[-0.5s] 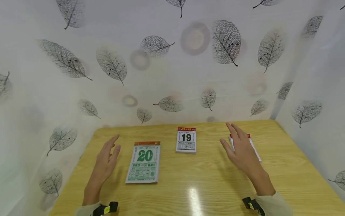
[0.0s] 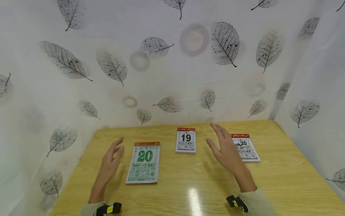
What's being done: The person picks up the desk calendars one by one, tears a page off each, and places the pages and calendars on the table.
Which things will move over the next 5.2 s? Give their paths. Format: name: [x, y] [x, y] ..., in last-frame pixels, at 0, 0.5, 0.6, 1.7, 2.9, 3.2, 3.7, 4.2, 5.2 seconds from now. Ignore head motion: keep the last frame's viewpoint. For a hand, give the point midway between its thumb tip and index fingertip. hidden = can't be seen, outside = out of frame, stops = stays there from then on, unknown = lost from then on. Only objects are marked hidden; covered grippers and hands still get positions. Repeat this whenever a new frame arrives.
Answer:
left hand: [122, 143] [124, 147] [125, 147] [131, 150] [134, 160] [135, 161] [135, 161] [135, 161] [138, 154]
right hand: [209, 131] [190, 137] [186, 137] [164, 151] [157, 163] [156, 163] [156, 164] [158, 162] [162, 156]

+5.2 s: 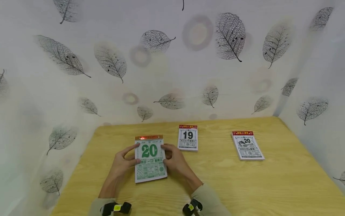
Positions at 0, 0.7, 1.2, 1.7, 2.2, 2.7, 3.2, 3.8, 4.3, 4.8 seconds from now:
large green-print tear-off calendar: [150, 158] [157, 151] [164, 148] [171, 143] [180, 140] [184, 142] [184, 141] [182, 143] stops
calendar page with green 20: [150, 160] [157, 153] [164, 150] [171, 145] [180, 142] [184, 144] [184, 143] [182, 144] stops
left hand: [139, 153] [144, 146] [151, 142] [157, 138] [165, 135] [168, 136] [167, 133] [165, 130] stops
right hand: [163, 154] [169, 145] [178, 141] [186, 136] [194, 135] [200, 136] [201, 135] [199, 137] [198, 138] [202, 137]

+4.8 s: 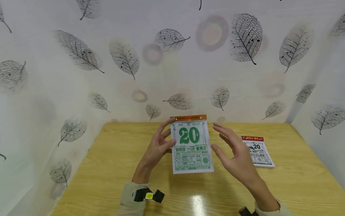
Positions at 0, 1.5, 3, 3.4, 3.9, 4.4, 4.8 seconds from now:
large green-print tear-off calendar: [191, 145] [189, 144] [191, 150] [192, 152] stops
calendar page with green 20: [191, 146] [189, 145] [191, 148] [192, 149] [192, 145] [196, 137] [201, 137]
right hand: [213, 139] [184, 167] [188, 170] [194, 158] [198, 149] [198, 144] [205, 136]

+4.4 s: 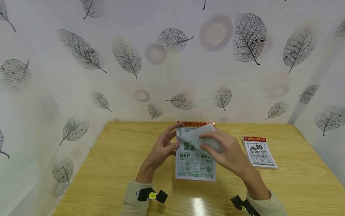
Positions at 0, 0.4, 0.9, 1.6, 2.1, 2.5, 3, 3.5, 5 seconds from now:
calendar page with green 20: [198, 137] [203, 137] [210, 136] [214, 135] [217, 135] [218, 134] [222, 133] [229, 129] [239, 124]
left hand: [181, 134] [181, 134] [184, 136] [185, 137] [187, 137] [186, 137] [187, 137] [185, 136] [180, 134]
right hand: [201, 144] [208, 136] [216, 130] [221, 126] [222, 126] [225, 125] [229, 122] [239, 118] [252, 118]

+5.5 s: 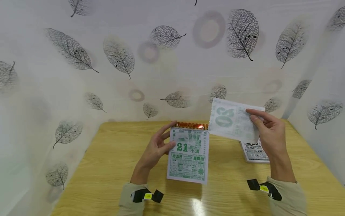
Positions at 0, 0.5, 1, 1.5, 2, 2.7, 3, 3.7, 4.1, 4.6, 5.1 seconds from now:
large green-print tear-off calendar: [189, 152] [185, 150] [180, 154] [170, 155] [154, 153] [143, 153] [140, 153] [136, 154] [134, 155] [132, 157] [132, 158]
calendar page with green 20: [236, 121] [242, 119] [234, 123] [222, 124] [207, 128] [182, 129] [178, 126] [161, 143] [164, 142] [163, 146] [163, 149]
left hand: [176, 133] [170, 131] [166, 134] [154, 135] [141, 134] [132, 136] [129, 137] [128, 138] [126, 139] [125, 141] [124, 143]
right hand: [250, 114] [256, 113] [248, 116] [237, 118] [221, 121] [194, 122] [185, 122] [163, 139] [158, 150] [157, 159] [156, 163]

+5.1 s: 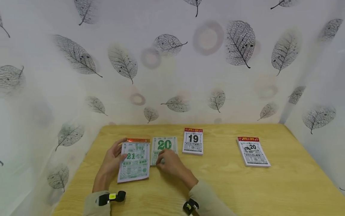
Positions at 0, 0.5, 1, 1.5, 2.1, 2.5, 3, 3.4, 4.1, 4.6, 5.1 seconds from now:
left hand: [125, 146] [128, 149] [128, 150] [128, 147] [138, 140] [149, 136] [161, 133] [173, 130] [181, 134] [184, 138] [186, 142]
right hand: [156, 166] [157, 167] [157, 168] [159, 161] [168, 152] [176, 146] [189, 138] [195, 135] [200, 132] [202, 135] [201, 141]

